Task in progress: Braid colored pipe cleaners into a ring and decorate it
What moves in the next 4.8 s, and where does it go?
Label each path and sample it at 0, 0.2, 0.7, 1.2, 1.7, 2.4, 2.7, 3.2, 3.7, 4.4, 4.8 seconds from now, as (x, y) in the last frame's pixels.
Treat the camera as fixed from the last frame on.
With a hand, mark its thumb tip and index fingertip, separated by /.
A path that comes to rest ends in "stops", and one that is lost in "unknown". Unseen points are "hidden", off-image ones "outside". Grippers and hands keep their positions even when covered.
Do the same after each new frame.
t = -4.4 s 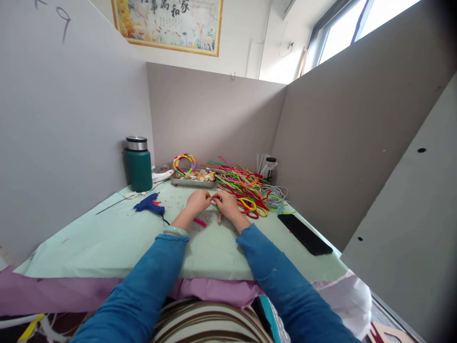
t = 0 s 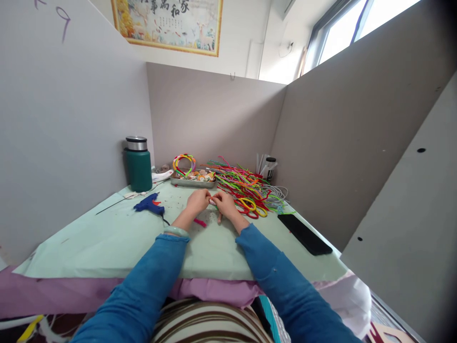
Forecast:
left hand: (208, 198)/(210, 199) (210, 197)/(211, 199) (213, 194)/(214, 198) (212, 194)/(212, 198) (213, 195)/(213, 200) (212, 197)/(212, 202) (213, 196)/(213, 199) (213, 195)/(213, 197) (215, 194)/(213, 197) stops
right hand: (213, 199)/(213, 200) (214, 198)/(214, 200) (215, 194)/(215, 196) (215, 194)/(213, 195) (214, 195)/(215, 197) (215, 197)/(213, 197) (215, 195)/(215, 196) (215, 193)/(215, 195) (215, 192)/(216, 195) stops

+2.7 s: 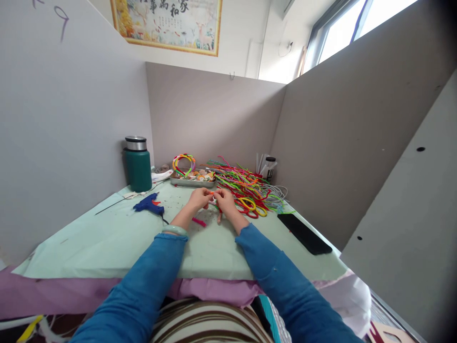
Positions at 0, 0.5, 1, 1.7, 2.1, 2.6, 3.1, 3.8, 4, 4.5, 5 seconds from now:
small orange ornament: (213, 193) (213, 192) (213, 192) (214, 192) (216, 190) (214, 190) (215, 191) (213, 192) (212, 192) (211, 192) (203, 186)
left hand: (213, 196)/(213, 198) (213, 195)/(212, 197) (215, 193)/(213, 197) (216, 195)/(215, 196) (216, 191)/(216, 192) (216, 192)/(217, 194) (216, 193)/(215, 193) (215, 192)/(213, 194) (215, 192)/(212, 195) (213, 193)/(210, 195) (207, 184)/(203, 187)

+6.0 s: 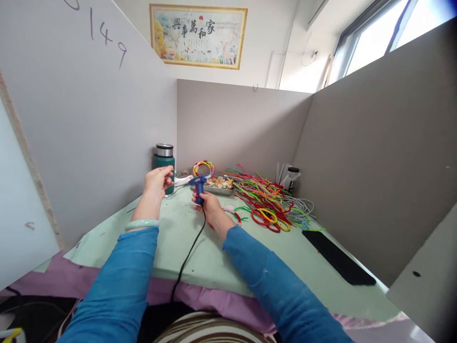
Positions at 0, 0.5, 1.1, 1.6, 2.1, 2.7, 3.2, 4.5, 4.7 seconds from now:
blue hot glue gun: (199, 185) (208, 192) (205, 194) stops
small orange ornament: (172, 172) (185, 195) stops
left hand: (173, 168)/(171, 169) (187, 193)/(184, 193) stops
right hand: (198, 195)/(196, 192) (205, 198)/(206, 200) (201, 202)/(200, 202) (201, 202)/(201, 203) (200, 203)/(200, 204) stops

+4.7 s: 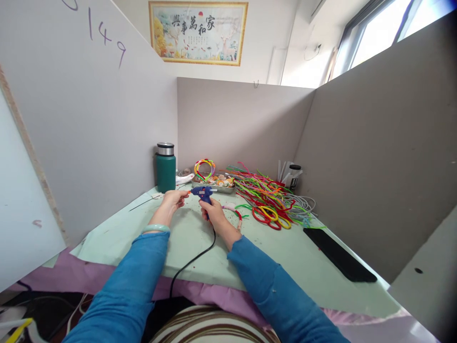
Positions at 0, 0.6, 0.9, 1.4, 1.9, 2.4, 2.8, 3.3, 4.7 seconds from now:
multicolored pipe-cleaner headband: (229, 209) (229, 209) (229, 209) (229, 209) (229, 209) (229, 209) (220, 207) (220, 195) (223, 192)
blue hot glue gun: (204, 193) (205, 194) (205, 193) (204, 193) (187, 196) (175, 206) stops
small orange ornament: (188, 192) (189, 193) (190, 192) (188, 192) (172, 181) (188, 175) (214, 190) stops
left hand: (191, 193)/(188, 193) (192, 193)/(188, 194) (192, 193)/(188, 193) (191, 192)/(187, 193) (173, 182)/(171, 182) (190, 174)/(187, 175) (216, 189)/(214, 191) stops
right hand: (201, 202)/(204, 205) (201, 202)/(204, 206) (202, 202)/(205, 206) (201, 202)/(204, 206) (190, 202)/(191, 203) (194, 204)/(196, 205) (231, 209)/(233, 211) (227, 198)/(227, 199) (234, 195)/(233, 197)

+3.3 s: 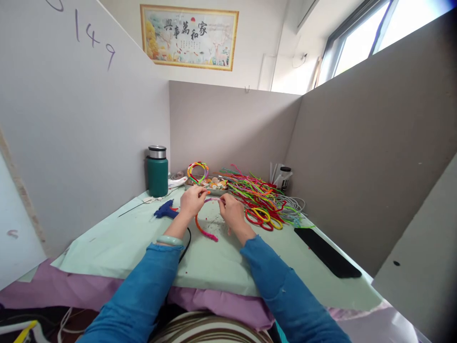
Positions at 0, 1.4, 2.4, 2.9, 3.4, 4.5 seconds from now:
left hand: (207, 192)/(208, 193) (208, 195)/(209, 196) (209, 201)/(210, 202) (209, 200)/(210, 197) (205, 197)/(205, 197) (205, 205)/(206, 204)
right hand: (220, 201)/(220, 202) (227, 198)/(226, 200) (224, 202)/(224, 203) (225, 200)/(225, 202) (222, 202)/(222, 205) (265, 209)/(265, 209)

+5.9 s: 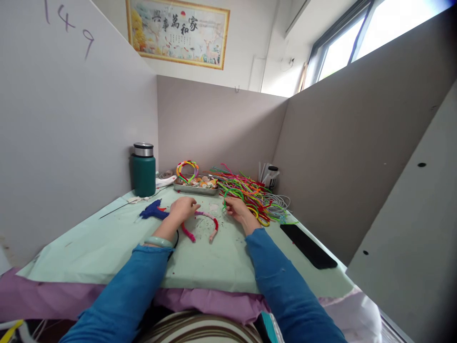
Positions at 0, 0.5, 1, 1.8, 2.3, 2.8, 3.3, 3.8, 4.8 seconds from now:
green pipe cleaner: (228, 194) (207, 192) (203, 192) (200, 227) (202, 223) (207, 227) (197, 204) (203, 226) (202, 198)
left hand: (199, 205)/(197, 206) (205, 196)/(202, 200) (200, 196)/(197, 198) (208, 201)/(207, 205) (206, 203)/(203, 207) (210, 206)/(207, 209) (211, 208)/(207, 213) (210, 207)/(206, 211) (200, 199)/(198, 203)
right hand: (224, 199)/(226, 202) (206, 210)/(207, 213) (214, 200)/(217, 205) (208, 206)/(211, 211) (208, 210)/(210, 212) (209, 203)/(211, 205) (209, 203)/(210, 204) (209, 206)/(209, 208) (243, 212)/(244, 207)

